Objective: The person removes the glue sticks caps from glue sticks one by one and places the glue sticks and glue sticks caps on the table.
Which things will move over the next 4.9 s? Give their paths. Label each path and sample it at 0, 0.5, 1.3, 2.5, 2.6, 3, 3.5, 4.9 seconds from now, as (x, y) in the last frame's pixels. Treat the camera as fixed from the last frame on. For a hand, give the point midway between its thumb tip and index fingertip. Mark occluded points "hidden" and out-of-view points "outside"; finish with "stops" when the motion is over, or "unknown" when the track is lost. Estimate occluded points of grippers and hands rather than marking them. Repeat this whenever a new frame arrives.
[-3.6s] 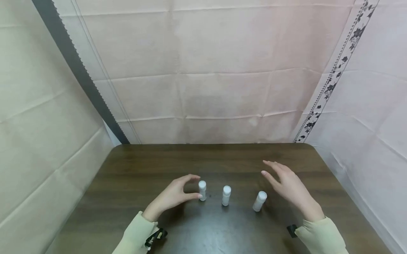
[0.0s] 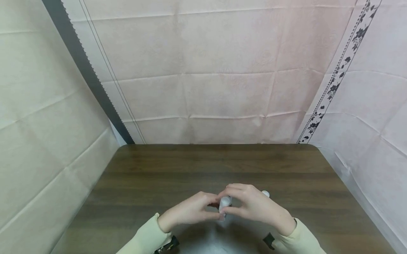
white glue stick: (222, 210) (220, 212) (217, 212) (206, 209) stops
translucent plastic cap: (226, 202) (225, 200) (235, 185) (302, 181) (304, 180) (308, 180) (307, 182) (301, 211)
left hand: (225, 214) (222, 217) (216, 220) (206, 215) stops
right hand: (218, 206) (218, 203) (231, 190) (300, 181) (302, 181) (304, 182) (304, 184) (296, 213)

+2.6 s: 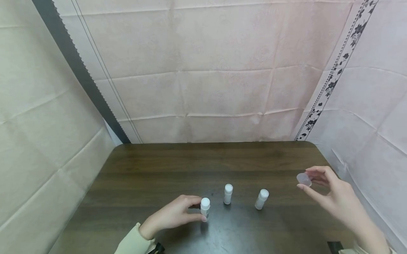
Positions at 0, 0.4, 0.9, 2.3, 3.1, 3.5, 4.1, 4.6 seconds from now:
white glue stick: (205, 210) (205, 210) (205, 210) (206, 209) (205, 208) (186, 199) (135, 187) (136, 197)
translucent plastic cap: (304, 179) (308, 179) (307, 181) (300, 209) (298, 214) stops
left hand: (205, 216) (205, 217) (205, 217) (206, 217) (205, 214) (188, 202) (139, 188) (139, 198)
right hand: (302, 180) (304, 181) (304, 183) (295, 211) (291, 216) (288, 214) (287, 204) (287, 206)

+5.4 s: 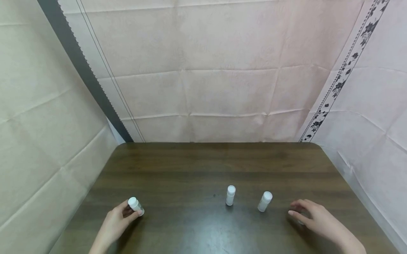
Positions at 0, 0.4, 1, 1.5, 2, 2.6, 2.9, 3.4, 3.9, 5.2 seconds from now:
white glue stick: (230, 197) (230, 197) (230, 197) (230, 197) (230, 197) (230, 196) (230, 197) (231, 189) (230, 178) (235, 184)
translucent plastic cap: (231, 189) (231, 189) (231, 189) (231, 189) (231, 189) (231, 189) (231, 190) (232, 181) (232, 169) (237, 176)
left hand: (139, 208) (138, 209) (139, 195) (184, 188) (221, 192) (232, 200) (231, 201) (232, 194) (232, 184) (237, 190)
right hand: (288, 210) (288, 211) (297, 207) (303, 209) (308, 209) (306, 209) (304, 208) (305, 210) (309, 208) (228, 179)

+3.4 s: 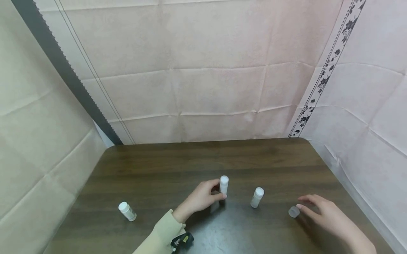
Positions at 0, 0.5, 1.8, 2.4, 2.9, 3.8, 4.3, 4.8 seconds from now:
white glue stick: (224, 188) (222, 176) (228, 182) (226, 183) (223, 185) (224, 196) (222, 196) (212, 195)
translucent plastic cap: (225, 179) (224, 168) (229, 174) (227, 176) (224, 177) (239, 159) (241, 161) (269, 158)
left hand: (225, 192) (225, 182) (229, 188) (228, 189) (227, 189) (225, 202) (224, 202) (214, 201)
right hand: (296, 203) (300, 202) (220, 178) (220, 180) (217, 182) (232, 157) (236, 160) (268, 160)

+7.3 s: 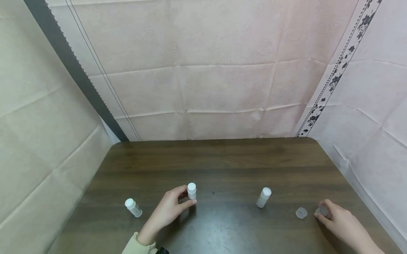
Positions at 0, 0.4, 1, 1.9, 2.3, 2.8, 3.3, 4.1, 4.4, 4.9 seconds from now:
white glue stick: (192, 193) (185, 188) (168, 176) (169, 183) stops
left hand: (194, 197) (187, 191) (171, 177) (170, 184) (170, 186) (170, 178) (181, 170) (239, 187) (260, 195) (268, 200)
right hand: (315, 211) (315, 211) (314, 211) (314, 211) (313, 210) (315, 205) (315, 199) (312, 201) stops

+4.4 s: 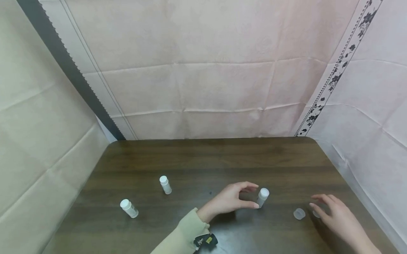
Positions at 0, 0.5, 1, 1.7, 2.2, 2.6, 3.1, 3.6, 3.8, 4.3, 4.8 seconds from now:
white glue stick: (262, 199) (263, 200) (265, 210) (239, 207) (226, 201) (227, 199) (228, 193) (229, 192) (228, 191) (227, 194) (226, 197)
translucent plastic cap: (265, 192) (266, 194) (268, 205) (241, 200) (228, 194) (228, 192) (230, 185) (231, 184) (230, 182) hidden hidden
left hand: (257, 196) (266, 201) (267, 213) (242, 207) (229, 201) (229, 199) (230, 192) (231, 192) (230, 190) stops
right hand: (310, 202) (308, 202) (310, 204) (308, 204) (307, 204) (304, 203) (302, 199) (266, 170) (246, 167) (228, 178) (228, 180)

